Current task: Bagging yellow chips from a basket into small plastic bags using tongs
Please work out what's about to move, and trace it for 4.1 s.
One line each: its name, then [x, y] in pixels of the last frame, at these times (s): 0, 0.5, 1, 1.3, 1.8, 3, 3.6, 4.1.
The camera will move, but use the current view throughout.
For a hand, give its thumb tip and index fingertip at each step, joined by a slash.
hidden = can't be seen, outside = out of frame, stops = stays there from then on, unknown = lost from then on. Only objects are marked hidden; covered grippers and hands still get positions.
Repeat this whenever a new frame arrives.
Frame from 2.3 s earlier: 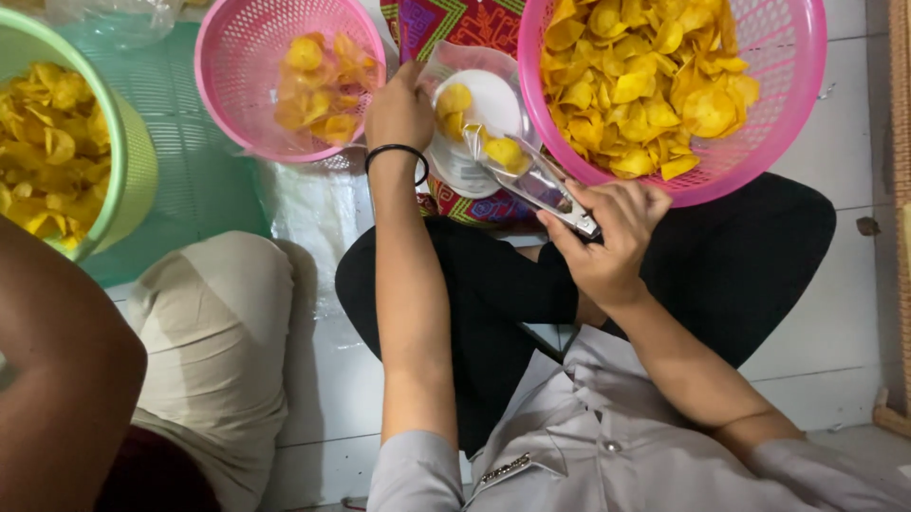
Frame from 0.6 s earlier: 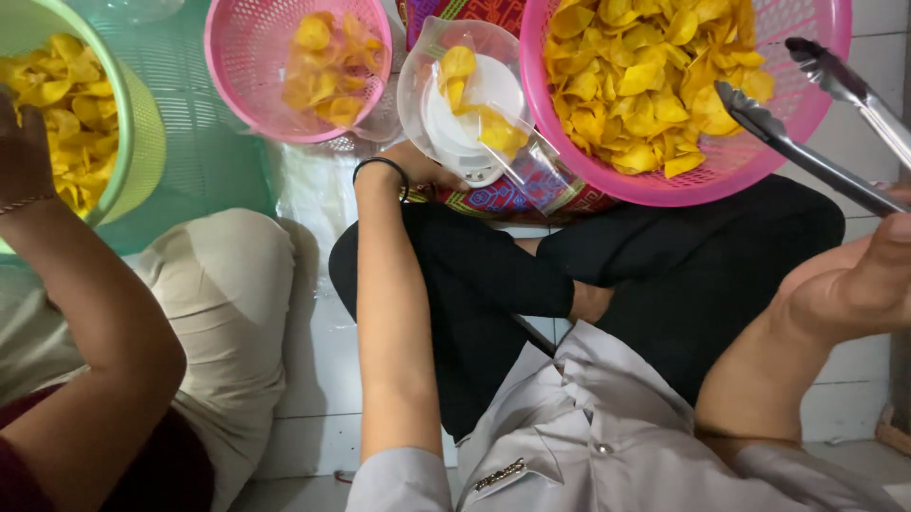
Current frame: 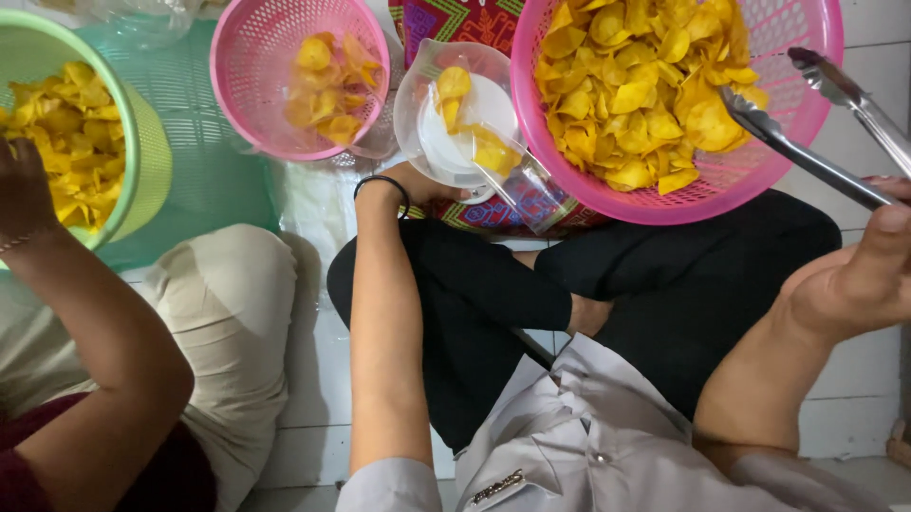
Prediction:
metal tongs: [833, 135] [860, 147] [739, 131] [741, 130] [754, 130] [740, 125] [827, 118] [750, 82]
clear plastic bag of chips: [487, 142] [487, 142] [498, 141] [500, 141] [421, 72] [389, 58] [479, 75] [513, 87]
left hand: [467, 201]/[461, 172] [367, 122]/[368, 125] [477, 148]/[471, 65] [478, 139]/[498, 86] [471, 89]/[461, 60] [419, 69]/[400, 16] [518, 112]/[484, 74] [523, 127]/[493, 72]
right hand: [898, 205]/[883, 202] [892, 180]/outside [715, 139]/[755, 114] [706, 141]/[767, 100] [737, 139]/[768, 115] [727, 134]/[761, 109] [858, 142]/[868, 128] [794, 154]/[815, 107]

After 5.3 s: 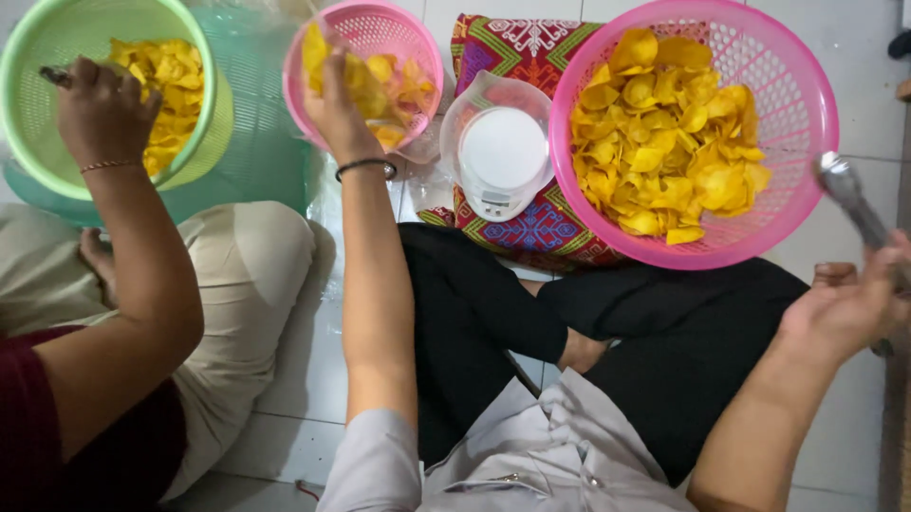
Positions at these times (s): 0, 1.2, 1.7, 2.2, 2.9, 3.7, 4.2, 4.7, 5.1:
metal tongs: [865, 220] [834, 199] [829, 201] [793, 237] [678, 309] [746, 246] [859, 248] outside outside
clear plastic bag of chips: [339, 74] [282, 55] [351, 86] [349, 79] stops
small clear plastic bag: hidden hidden hidden hidden hidden [759, 215] [793, 230] [869, 293] [777, 307]
left hand: [337, 44]/[302, 52] [250, 74]/[258, 85] [305, 100]/[301, 104] [512, 184]/[472, 113] [685, 336]/[682, 280] [608, 303]/[605, 294] [609, 302]/[607, 295] [805, 364]/[826, 305] [736, 353]/[778, 349]
right hand: [887, 253]/[901, 252] [866, 254]/[871, 253] [860, 248]/[866, 247] [828, 284]/[831, 245] [673, 318]/[689, 290] [735, 247]/[757, 230] [832, 235]/[826, 233] outside outside

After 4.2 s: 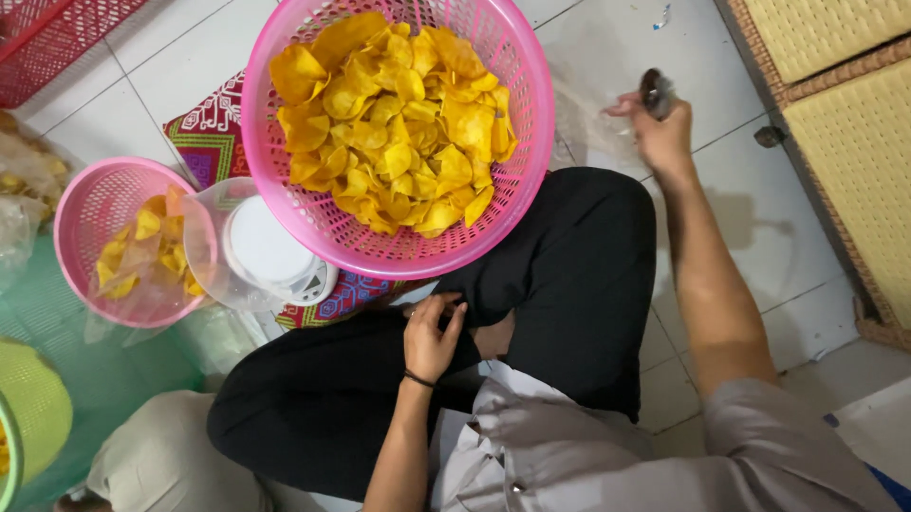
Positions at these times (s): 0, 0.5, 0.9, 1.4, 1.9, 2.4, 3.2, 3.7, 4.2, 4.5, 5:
metal tongs: [655, 97] [751, 206] [751, 256] [654, 325] [625, 241] [558, 257] [632, 113] [739, 141] [635, 288] [550, 334] [500, 326]
small clear plastic bag: [591, 117] [601, 224] [570, 252] [548, 291] [501, 307] [486, 300] [423, 320] [414, 320] [379, 349] [378, 356] [373, 338]
spare clear plastic bag: hidden hidden hidden [529, 255] [513, 255] [537, 233] [584, 109] [593, 125] [593, 125] hidden hidden
left hand: [463, 308]/[461, 300] [591, 324]/[566, 266] [567, 311]/[592, 293] [553, 410]/[557, 302] [523, 306]/[536, 295] [519, 305]/[531, 291] [423, 330]/[434, 314] [410, 328]/[419, 323] [333, 352]/[335, 338] [338, 362]/[334, 341] [417, 354]/[420, 320]
right hand: [624, 100]/[620, 100] [692, 195]/[673, 190] [701, 222]/[690, 232] [586, 325]/[569, 317] [591, 251]/[630, 259] [552, 277]/[567, 257] [611, 116]/[618, 119] [710, 122]/[711, 124] [596, 312]/[598, 242] [514, 360]/[495, 319] [469, 348]/[465, 320]

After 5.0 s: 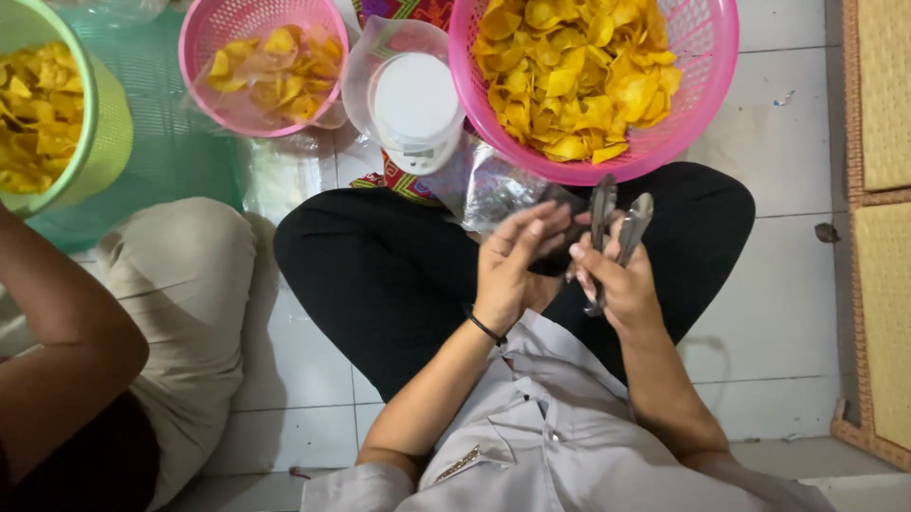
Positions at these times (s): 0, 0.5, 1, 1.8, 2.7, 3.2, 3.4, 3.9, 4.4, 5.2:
metal tongs: [612, 239] [588, 259] [588, 249] [568, 252] [594, 241] [608, 222] [580, 234] [559, 251] [565, 240] [545, 258]
small clear plastic bag: [501, 196] [507, 193] [529, 210] [514, 221] [523, 206] [527, 198] [512, 219] [470, 225] [500, 228] [416, 198]
left hand: [540, 223]/[550, 201] [556, 239]/[557, 204] [544, 243]/[544, 190] [530, 246]/[526, 237] [525, 253]/[522, 213] [561, 270]/[558, 265] [554, 286]/[537, 242] [529, 232]/[523, 200] [561, 248]/[567, 229] [440, 183]/[449, 168]
right hand: [574, 248]/[576, 225] [566, 282]/[567, 258] [564, 276]/[562, 262] [557, 280]/[567, 207] [568, 305]/[566, 205] [574, 252]/[577, 213] [568, 259]/[571, 231] [554, 282]/[554, 220] [557, 268]/[563, 211] [574, 281]/[560, 269]

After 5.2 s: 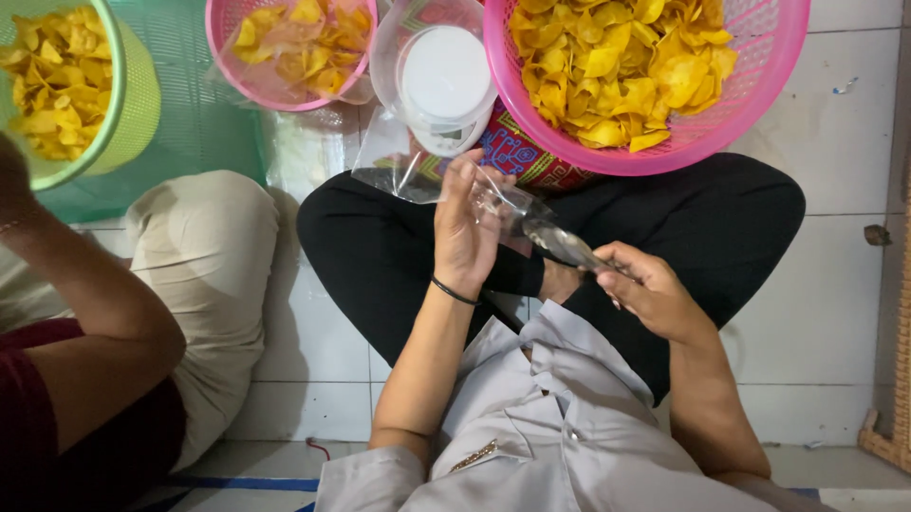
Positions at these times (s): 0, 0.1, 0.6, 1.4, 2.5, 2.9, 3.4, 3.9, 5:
metal tongs: [572, 249] [577, 245] [564, 240] [565, 224] [741, 118] [756, 91] [657, 116] [606, 108] [553, 125]
small clear plastic bag: [441, 182] [435, 174] [464, 184] [500, 194] outside outside [432, 13] outside outside
left hand: [467, 168]/[477, 151] [473, 172]/[482, 152] [550, 213]/[528, 171] [541, 207]/[529, 177] outside [419, 1]/outside [463, 8]/outside [517, 41]/[526, 26] [458, 10]/outside
right hand: [601, 275]/[587, 261] [596, 271]/[589, 263] [587, 274]/[584, 245] [580, 248]/[594, 226] [753, 144]/[774, 146] [783, 112]/[798, 122] [700, 138]/[711, 134] [643, 129]/[652, 125] [567, 158]/[566, 147]

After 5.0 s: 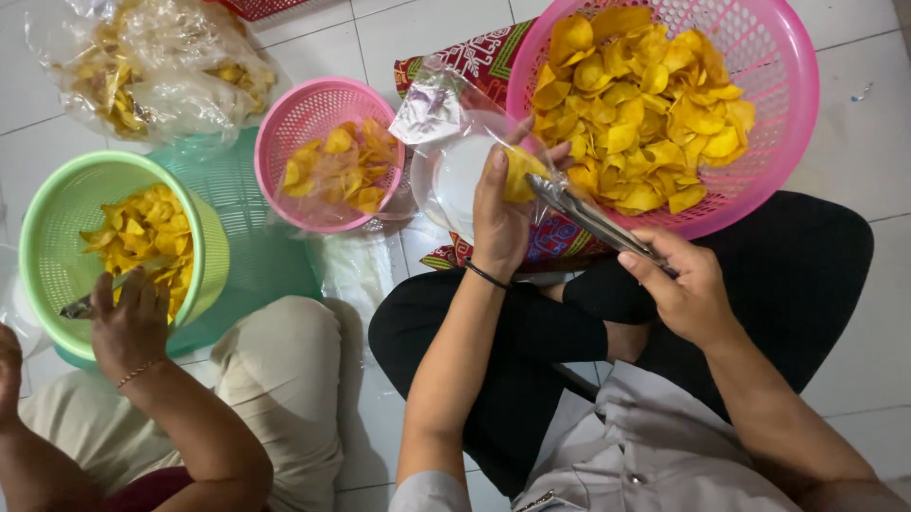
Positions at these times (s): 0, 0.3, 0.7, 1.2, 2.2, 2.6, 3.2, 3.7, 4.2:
metal tongs: [601, 225] [596, 220] [599, 224] [597, 215] [603, 215] [598, 212] [599, 215] [601, 220] [741, 138]
small clear plastic bag: [470, 131] [513, 152] [526, 164] [542, 162] [556, 169] [556, 164] [556, 170] [557, 183] [490, 143]
left hand: [500, 156]/[533, 121] [578, 177]/[602, 156] [540, 160]/[542, 137] [542, 160]/[549, 129] [549, 160]/[558, 135] [527, 156]/[546, 131] [537, 168]/[549, 186] [550, 170]/[553, 133] [437, 138]/[442, 136]
right hand: [623, 253]/[619, 242] [618, 250]/[610, 243] [615, 252]/[611, 242] [614, 248]/[608, 237] [620, 242]/[616, 226] [619, 245]/[615, 227] [622, 247]/[616, 226] [632, 255]/[621, 231] [763, 199]/[751, 192]

